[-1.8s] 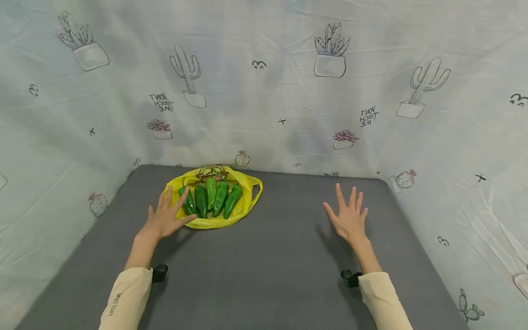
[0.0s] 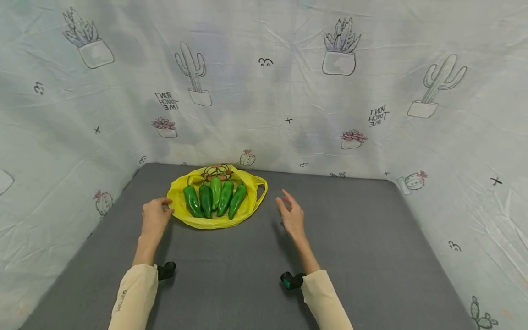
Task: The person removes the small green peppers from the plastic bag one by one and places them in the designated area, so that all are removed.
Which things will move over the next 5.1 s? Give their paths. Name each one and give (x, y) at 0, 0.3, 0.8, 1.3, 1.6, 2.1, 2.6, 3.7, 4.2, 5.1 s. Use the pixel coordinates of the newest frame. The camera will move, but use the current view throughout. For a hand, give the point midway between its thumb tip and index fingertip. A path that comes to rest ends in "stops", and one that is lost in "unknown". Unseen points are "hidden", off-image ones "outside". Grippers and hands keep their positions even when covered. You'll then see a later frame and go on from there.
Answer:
right hand: (277, 195) (266, 196) (255, 193) (245, 194) (238, 196) (234, 200) stops

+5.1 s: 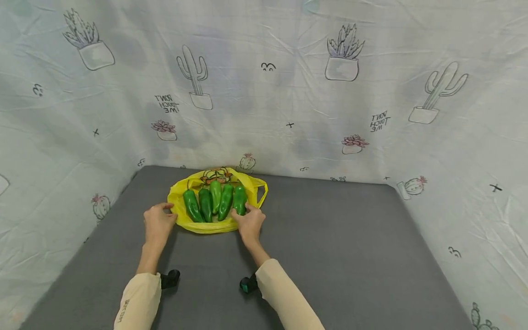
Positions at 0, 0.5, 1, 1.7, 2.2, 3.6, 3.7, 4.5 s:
green pepper: (239, 200) (242, 191) (257, 185) (277, 184) (285, 186) (284, 196) (285, 195) (283, 200)
right hand: (234, 208) (239, 198) (254, 193) (275, 193) (282, 194) (281, 202) (281, 202) (279, 206)

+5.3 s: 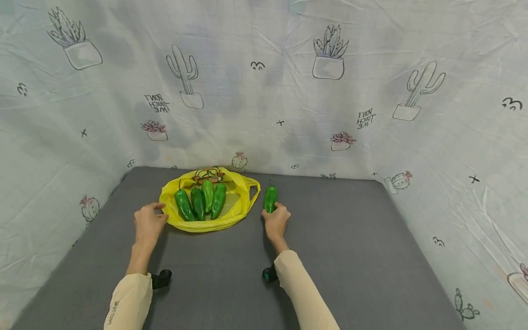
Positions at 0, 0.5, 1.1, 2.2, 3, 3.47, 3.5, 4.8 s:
right hand: (264, 209) (267, 207) (273, 204) (241, 192) (223, 189) (214, 195) (214, 195) (216, 203)

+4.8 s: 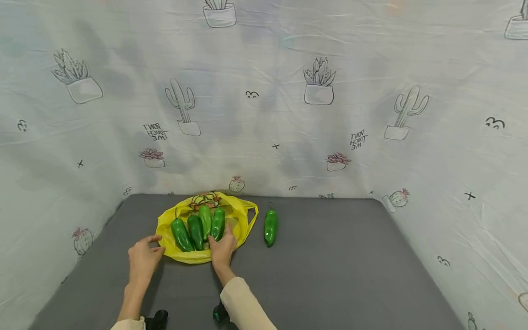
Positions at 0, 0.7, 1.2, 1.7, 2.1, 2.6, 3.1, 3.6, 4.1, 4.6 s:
green pepper: (218, 224) (219, 223) (219, 223) (220, 223) (219, 222) (221, 223) (221, 221) (235, 212) (267, 204) (286, 205)
right hand: (214, 229) (216, 229) (216, 230) (216, 230) (214, 230) (217, 230) (218, 229) (233, 219) (267, 213) (285, 213)

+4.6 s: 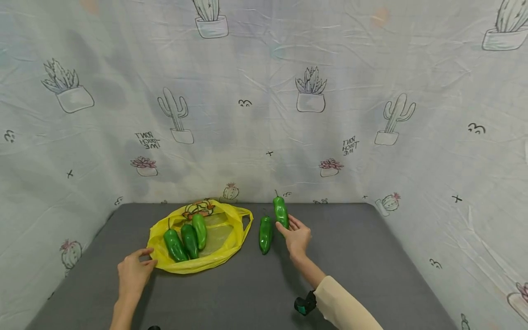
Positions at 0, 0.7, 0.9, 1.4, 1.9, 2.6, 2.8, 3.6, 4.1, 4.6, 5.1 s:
green pepper: (280, 212) (297, 219) (297, 222) (291, 224) (288, 225) (286, 227) (286, 228) (281, 227) stops
right hand: (280, 220) (296, 226) (296, 229) (291, 231) (288, 232) (286, 235) (285, 235) (280, 234) (278, 234) (282, 229) (264, 230)

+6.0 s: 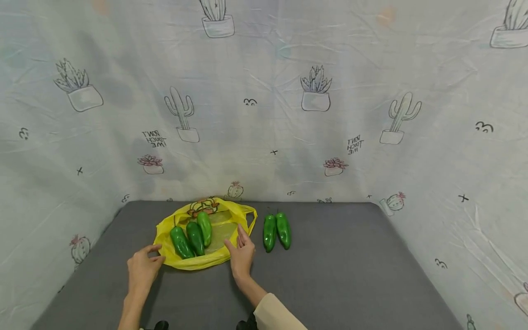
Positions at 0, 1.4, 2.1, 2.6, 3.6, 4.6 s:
light green pepper: (205, 227) (205, 227) (205, 225) (206, 226) (210, 224) (220, 221)
right hand: (228, 232) (208, 225) (205, 229) (203, 233) (207, 232) (219, 231)

